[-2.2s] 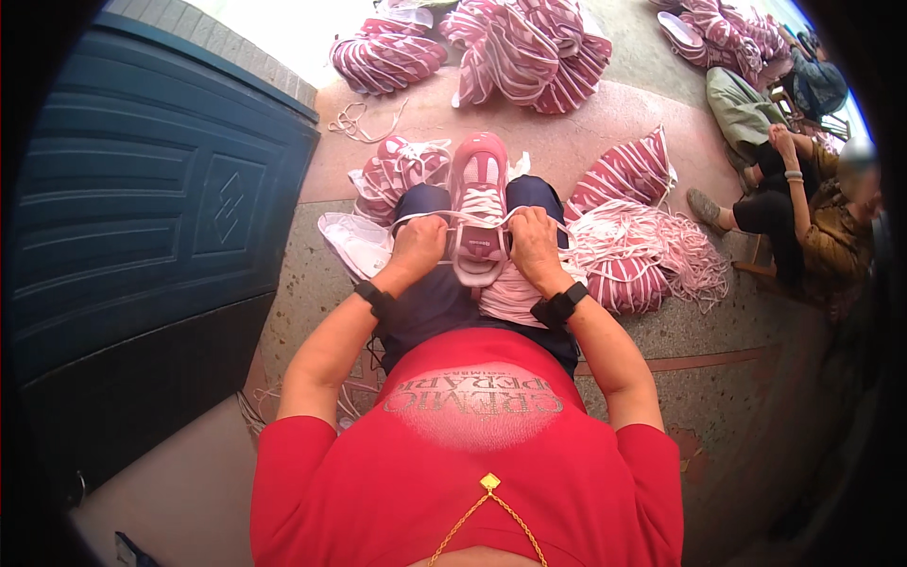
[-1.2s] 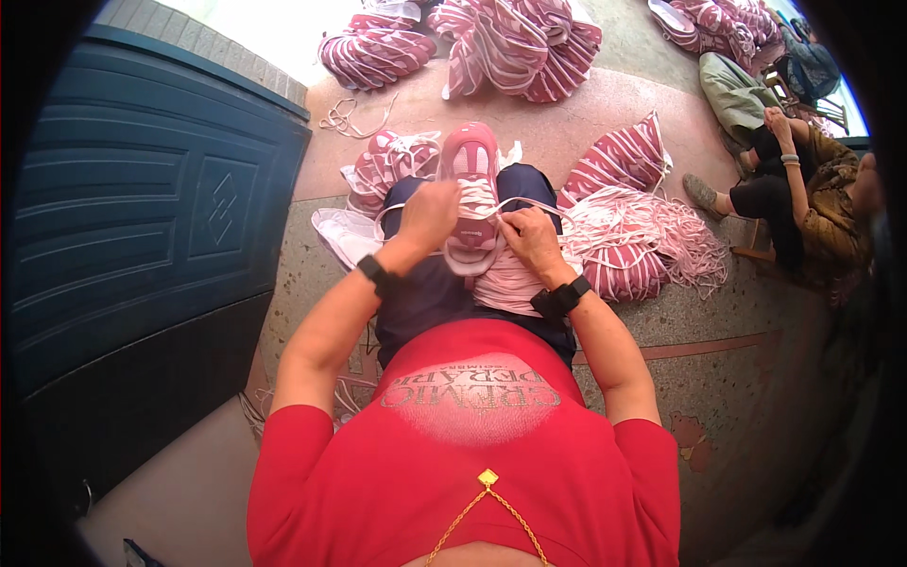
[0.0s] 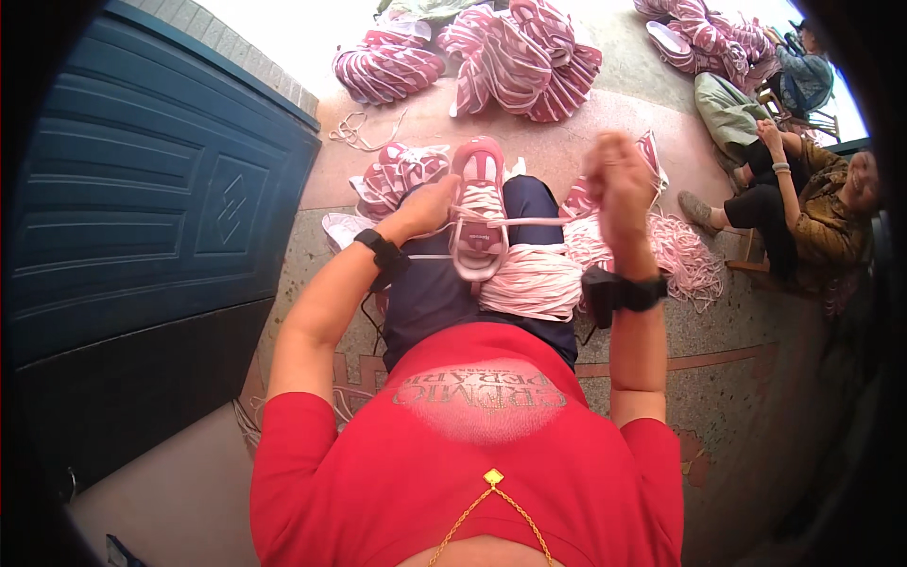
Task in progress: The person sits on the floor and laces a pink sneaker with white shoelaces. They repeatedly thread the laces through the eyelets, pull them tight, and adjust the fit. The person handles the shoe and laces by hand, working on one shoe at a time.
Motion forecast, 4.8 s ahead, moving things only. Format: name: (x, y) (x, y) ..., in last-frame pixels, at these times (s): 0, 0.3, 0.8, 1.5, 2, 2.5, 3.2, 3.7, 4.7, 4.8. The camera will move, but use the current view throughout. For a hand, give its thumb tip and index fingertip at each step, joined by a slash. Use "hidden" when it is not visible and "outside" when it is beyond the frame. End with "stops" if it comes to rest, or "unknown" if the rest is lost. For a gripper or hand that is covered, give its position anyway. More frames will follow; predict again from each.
white shoelace: (485, 211) (480, 209) (479, 207) (512, 210) (480, 210) (478, 212) (479, 208) stops
pink sneaker upper: (344, 228) (344, 228) (344, 228) (344, 228) (344, 228) (344, 228) (344, 228) (344, 228) (360, 246) (357, 254)
left hand: (454, 196)/(459, 174) (452, 213)/(457, 195) (443, 217)/(440, 219) (514, 234)/(528, 226) (347, 136)/(356, 139) (442, 231)/(442, 232) (452, 226)/(447, 230) (451, 224)/(449, 224) (349, 231)/(331, 230) (346, 256)/(331, 254)
right hand: (605, 140)/(593, 139) (471, 241)/(472, 241) (463, 233)/(468, 226) (586, 191)/(553, 178) (609, 181)/(600, 187) (519, 227)/(521, 230) (507, 228)/(508, 229) (507, 228)/(512, 223) (574, 209)/(575, 206) (568, 233)/(569, 228)

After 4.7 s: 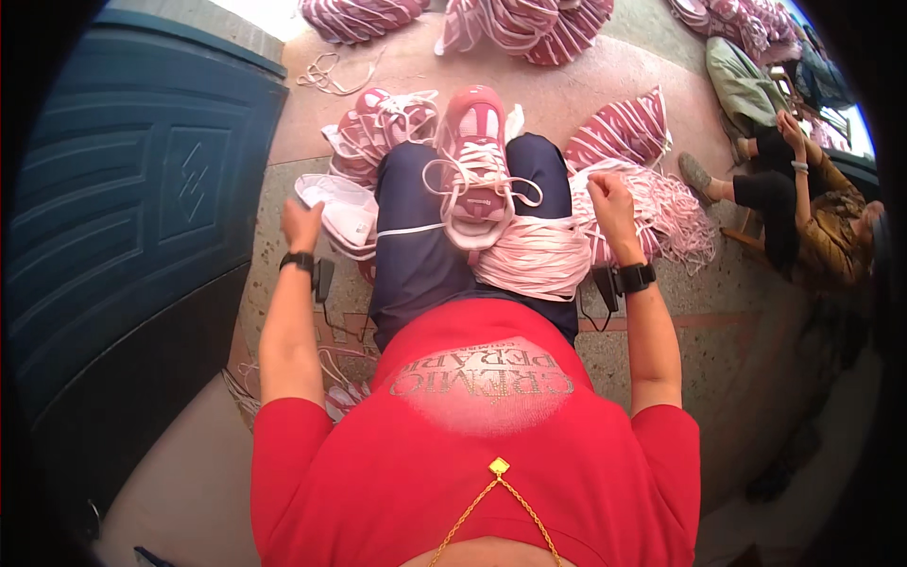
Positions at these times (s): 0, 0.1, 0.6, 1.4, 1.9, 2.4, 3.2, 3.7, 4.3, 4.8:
pink sneaker upper: (339, 211) (335, 217) (295, 194) (406, 185) (444, 173) (476, 172) (475, 173) (477, 164) stops
white shoelace: hidden hidden hidden hidden hidden hidden (544, 210) (551, 167) (532, 162) (537, 173)
pink sneaker upper: hidden hidden hidden (317, 222) (317, 222) (318, 148) (323, 230) stops
left hand: (325, 194)/(305, 192) (323, 218)/(306, 217) (256, 202)/(236, 186) (416, 212)/(413, 153) (377, 219)/(379, 209) (457, 229)/(469, 191) (458, 249)/(468, 232) (464, 214)/(437, 186) (466, 212)/(473, 195) (484, 223)/(482, 205)
right hand: (586, 180)/(587, 175) (577, 205)/(578, 199) (520, 228)/(520, 221) (381, 273)/(400, 251) (483, 196)/(481, 223) (532, 155)/(522, 160) (555, 196)/(546, 198) (497, 187)/(512, 180) (498, 191)/(508, 180) (528, 174)/(516, 187)

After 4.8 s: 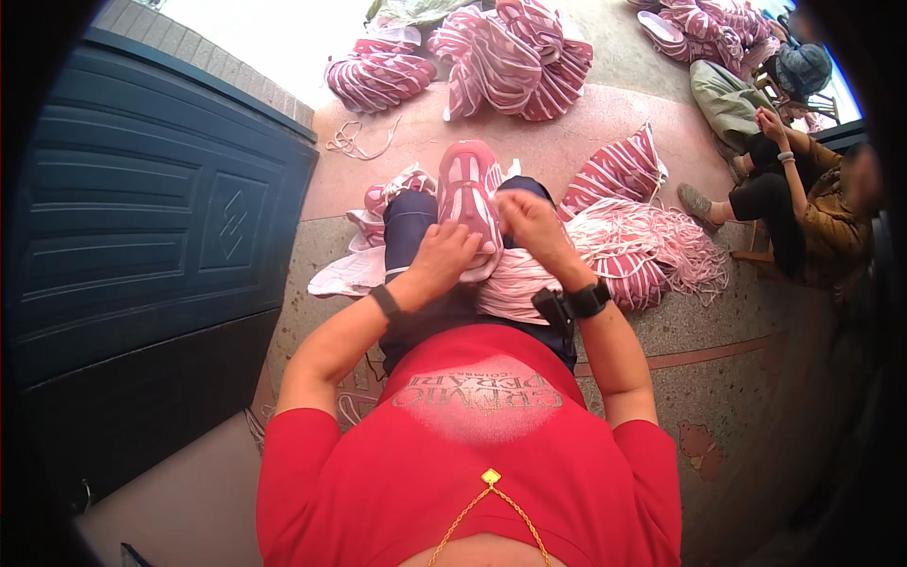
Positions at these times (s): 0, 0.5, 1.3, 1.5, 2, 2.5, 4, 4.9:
white shoelace: (507, 198) (490, 222) (525, 225) (544, 217) (478, 186) (467, 188) stops
left hand: (476, 253)/(474, 237) (469, 231)/(471, 225) (510, 233)/(521, 219) (538, 220)/(538, 220) (447, 189)/(448, 178) (453, 194)/(455, 176) (453, 195)/(458, 177) (433, 196)/(437, 187)
right hand: (499, 199)/(493, 213) (486, 225)/(470, 236) (534, 227)/(526, 239) (559, 236)/(554, 244) (506, 199)/(507, 199) (483, 192)/(486, 191) (472, 194)/(479, 200) (478, 194)/(477, 182)

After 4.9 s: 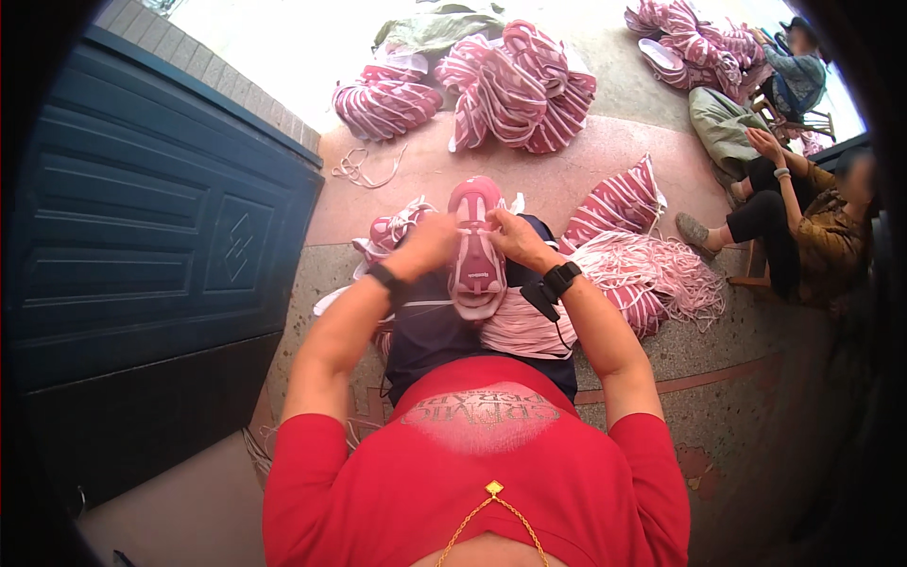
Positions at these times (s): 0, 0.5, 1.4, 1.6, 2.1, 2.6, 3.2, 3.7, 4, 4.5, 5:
white shoelace: (475, 228) (479, 236) (531, 250) (518, 236) (499, 231) (493, 219) stops
left hand: (447, 231)/(451, 222) (159, 306)/(159, 302) (163, 309)/(159, 298) (223, 233)/(223, 214) (489, 227)/(491, 236) (488, 224)/(489, 230) (475, 223)/(476, 222) (491, 237)/(480, 237) (493, 233)/(479, 236) (489, 235)/(480, 238) (484, 241)/(483, 240)
right hand: (491, 232)/(490, 219) (715, 255)/(707, 246) unknown

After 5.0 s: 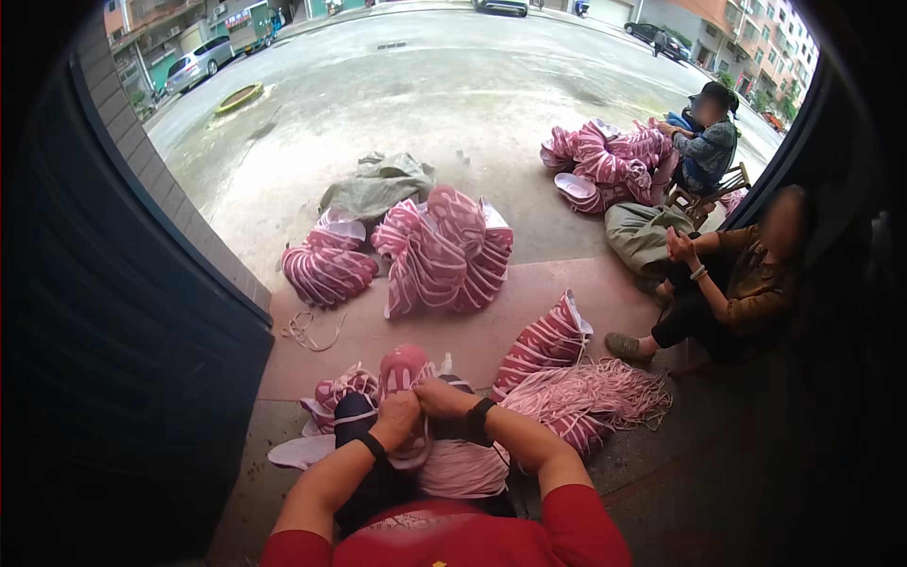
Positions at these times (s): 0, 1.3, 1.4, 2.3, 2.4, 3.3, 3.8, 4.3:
white shoelace: (414, 387) (417, 395) (417, 394) (390, 384) (392, 385) (398, 394) stops
left hand: (409, 403)/(409, 401) (373, 401)/(379, 390) (374, 401)/(380, 391) (385, 390)/(381, 393) (386, 392)/(381, 394) (398, 411)/(392, 403) stops
right hand: (418, 402)/(417, 398) (627, 356)/(624, 358) (670, 350)/(670, 352) (398, 388)/(406, 388) (399, 388)/(407, 389) (401, 408)/(403, 407) (397, 408)/(400, 406) (402, 400)/(404, 404)

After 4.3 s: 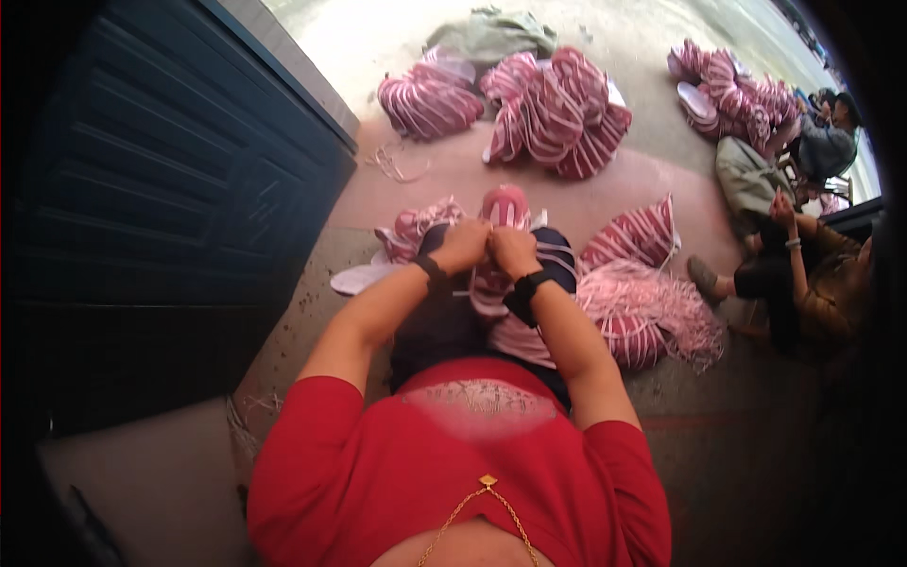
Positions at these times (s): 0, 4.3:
white shoelace: (493, 235) (554, 274)
left hand: (485, 244)/(486, 235) (539, 287)/(537, 297)
right hand: (495, 238)/(495, 243) (823, 149)/(822, 139)

